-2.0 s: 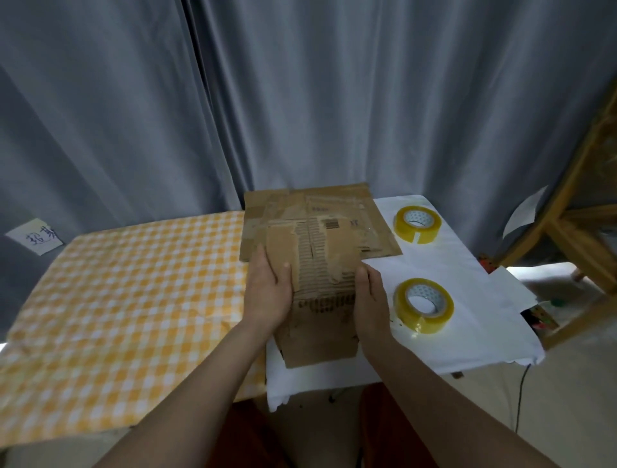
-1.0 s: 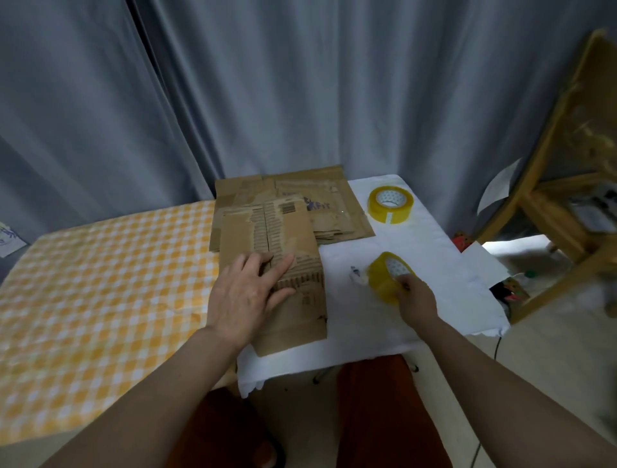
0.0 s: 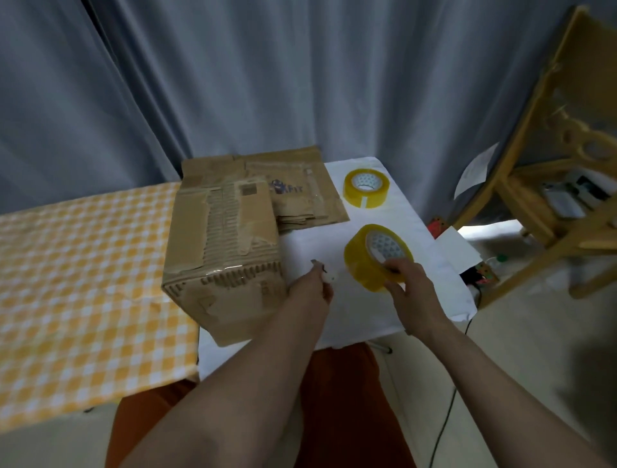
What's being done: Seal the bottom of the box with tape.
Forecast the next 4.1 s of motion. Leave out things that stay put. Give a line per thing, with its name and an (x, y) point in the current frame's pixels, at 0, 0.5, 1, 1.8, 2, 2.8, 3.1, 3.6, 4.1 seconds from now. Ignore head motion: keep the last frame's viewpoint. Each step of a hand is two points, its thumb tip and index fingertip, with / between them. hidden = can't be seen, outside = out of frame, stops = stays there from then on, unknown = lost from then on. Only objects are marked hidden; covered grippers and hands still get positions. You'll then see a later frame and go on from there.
yellowish packing tape roll: (378, 257) (374, 257) (320, 258) (244, 274) (245, 289) (318, 275) (313, 278) (309, 283) (280, 312)
left hand: (320, 263)/(324, 274) (348, 279)/(322, 240) (287, 200)/(290, 218) (106, 278)/(129, 294) (129, 278)/(141, 295) (117, 262)/(128, 278) (149, 275)/(157, 297) (156, 298)/(147, 284) (163, 236)/(165, 215)
right hand: (387, 281)/(384, 266) (382, 275)/(380, 259) (331, 281)/(342, 236) (294, 249)/(300, 221) (290, 267)/(289, 245) (357, 265)/(335, 221) (342, 267)/(328, 230) (341, 272)/(326, 234) (289, 300)/(287, 259)

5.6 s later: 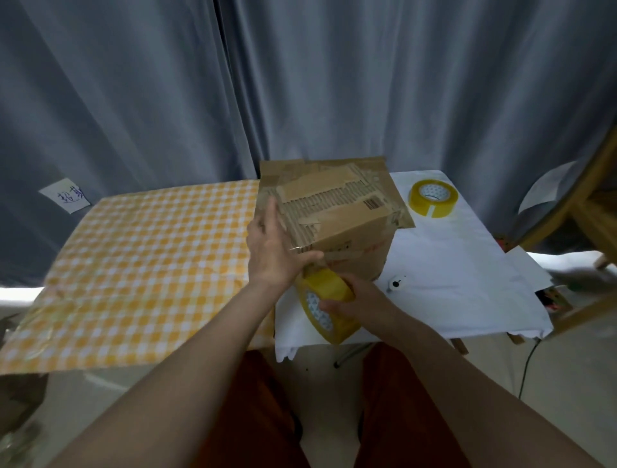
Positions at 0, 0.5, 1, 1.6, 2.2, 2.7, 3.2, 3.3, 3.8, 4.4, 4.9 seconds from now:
larger brown cardboard box: (337, 227) (335, 224) (335, 224) (335, 224) (335, 224) (328, 216) (332, 224) stops
yellowish packing tape roll: (327, 304) (321, 299) (323, 292) (320, 298) (318, 295) (313, 293) (292, 307) (289, 307) (299, 300) (322, 296) (332, 299)
small white box cutter: (396, 284) (396, 284) (392, 285) (314, 253) (383, 291) (378, 291) (372, 291) stops
left hand: (322, 251)/(270, 197) (313, 259)/(278, 253) (313, 260)/(290, 249) (312, 262)/(289, 259) (310, 263)/(290, 257) (306, 263)/(289, 252) (290, 292)/(278, 277) (287, 288)/(274, 271) (304, 281)/(246, 218) (322, 273)/(307, 246) (326, 269)/(328, 267)
right hand: (315, 301)/(320, 277) (395, 279)/(390, 279) (391, 287)/(393, 283) (321, 260)/(318, 253) (387, 291)/(391, 290) (302, 245)/(301, 218) (303, 233)/(297, 208) (302, 245)/(292, 236) (307, 262)/(307, 272) (329, 258)/(325, 263) (334, 265)/(330, 264)

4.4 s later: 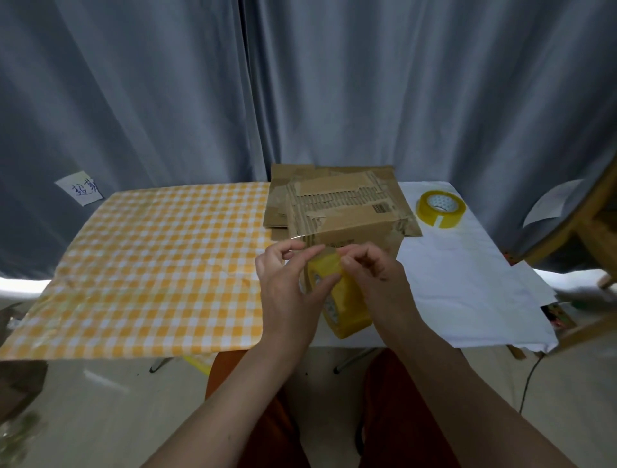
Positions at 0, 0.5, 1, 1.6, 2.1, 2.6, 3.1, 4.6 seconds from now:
larger brown cardboard box: (347, 224) (347, 224) (347, 224) (347, 224) (349, 225) (346, 232) (334, 256) (332, 257)
yellowish packing tape roll: (339, 294) (347, 297) (382, 283) (439, 293) stops
left hand: (337, 273)/(323, 246) (341, 270)/(344, 268) (353, 262)/(362, 261) (284, 237)/(286, 221) (304, 240)/(314, 225) (297, 203)/(300, 206) (301, 216)/(320, 221) (296, 271)/(306, 241)
right hand: (344, 259)/(340, 264) (349, 266)/(346, 265) (376, 297)/(377, 291) (423, 294)/(424, 284) (314, 236)/(307, 221) (362, 241)/(341, 228) (367, 221)/(347, 230) (316, 273)/(333, 229)

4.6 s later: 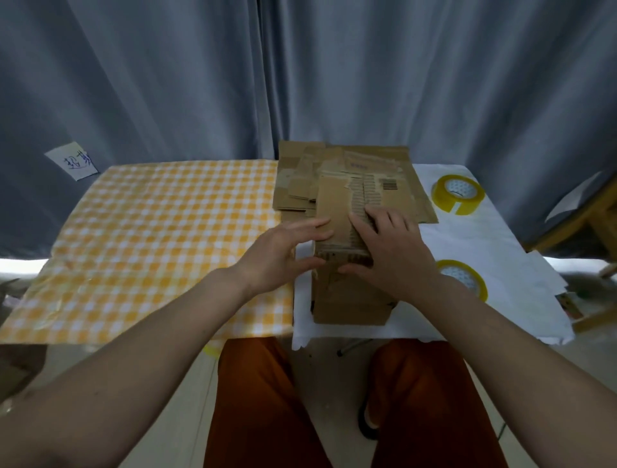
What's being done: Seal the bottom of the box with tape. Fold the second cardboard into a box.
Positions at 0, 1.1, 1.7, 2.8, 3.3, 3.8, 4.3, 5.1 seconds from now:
larger brown cardboard box: (357, 247) (356, 244) (297, 237) (207, 221) (131, 160) (126, 162) (118, 157) (118, 157)
smaller cardboard box with dark logo: (355, 168) (355, 168) (355, 168) (355, 168) (355, 168) (355, 168) (355, 168) (349, 191)
left hand: (319, 262)/(329, 230) (374, 237)/(351, 219) (248, 228)/(244, 204) (109, 200)/(117, 194) (42, 108)/(71, 118) (41, 115)/(57, 132) (273, 267)/(267, 246) (334, 173)/(334, 168)
right hand: (340, 265)/(357, 217) (398, 256)/(394, 222) (350, 265)/(348, 269) (261, 225)/(256, 229) (145, 132)/(145, 144) (147, 160)/(148, 158) (313, 245)/(297, 226) (387, 209)/(400, 177)

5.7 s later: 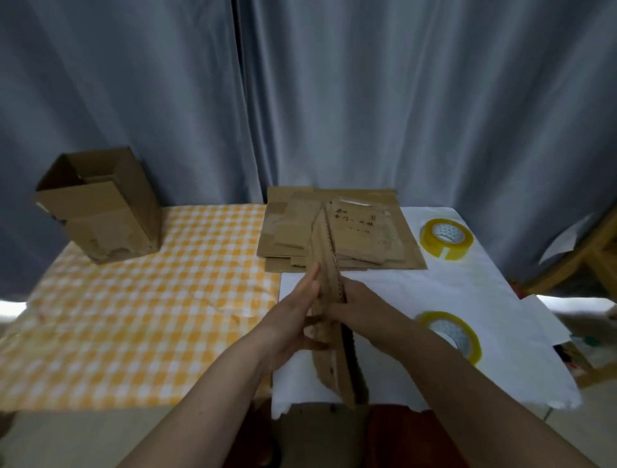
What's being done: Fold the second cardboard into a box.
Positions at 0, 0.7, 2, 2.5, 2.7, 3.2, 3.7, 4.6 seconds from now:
smaller cardboard box with dark logo: (335, 304) (320, 329) (319, 321) (324, 327) (320, 328) (322, 329) (327, 327) (328, 321)
left hand: (323, 274)/(323, 258) (314, 327)/(319, 300) (269, 347)/(243, 297) (304, 357)/(290, 295) (310, 355)/(279, 301) (307, 349)/(276, 291) (347, 371)/(322, 306) (350, 346)/(322, 291)
right hand: (315, 304)/(304, 286) (312, 342)/(309, 315) (358, 307)/(356, 288) (364, 309)/(373, 290) (358, 313)/(367, 281) (312, 337)/(318, 293) (320, 348)/(319, 284) (332, 314)/(366, 282)

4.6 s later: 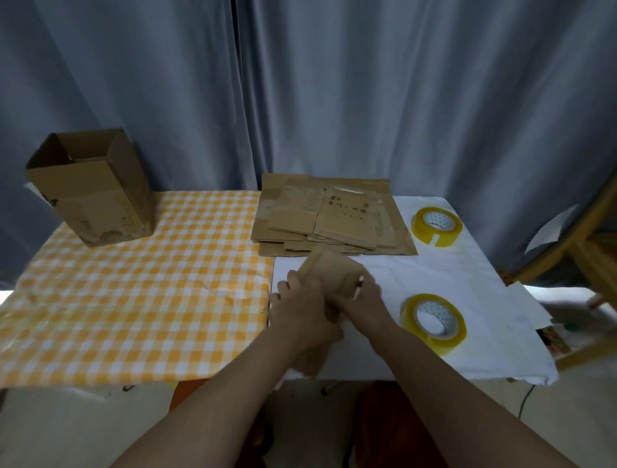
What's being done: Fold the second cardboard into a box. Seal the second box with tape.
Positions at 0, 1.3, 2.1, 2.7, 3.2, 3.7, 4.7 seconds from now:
yellowish packing tape roll: (433, 323) (402, 262) (345, 283) (334, 267) (324, 271) (316, 273) (328, 274)
smaller cardboard box with dark logo: (321, 301) (326, 305) (326, 318) stops
left hand: (342, 321)/(316, 270) (360, 318)/(347, 272) (314, 267)/(317, 268) (286, 278)/(290, 283) (248, 298)/(256, 300) (279, 301)/(279, 313) (315, 341)/(302, 264)
right hand: (325, 291)/(359, 262) (400, 285)/(396, 280) (354, 275)/(339, 268) (346, 266)/(354, 255) (343, 269)/(350, 271) (337, 265)/(346, 261) (352, 261)/(353, 252)

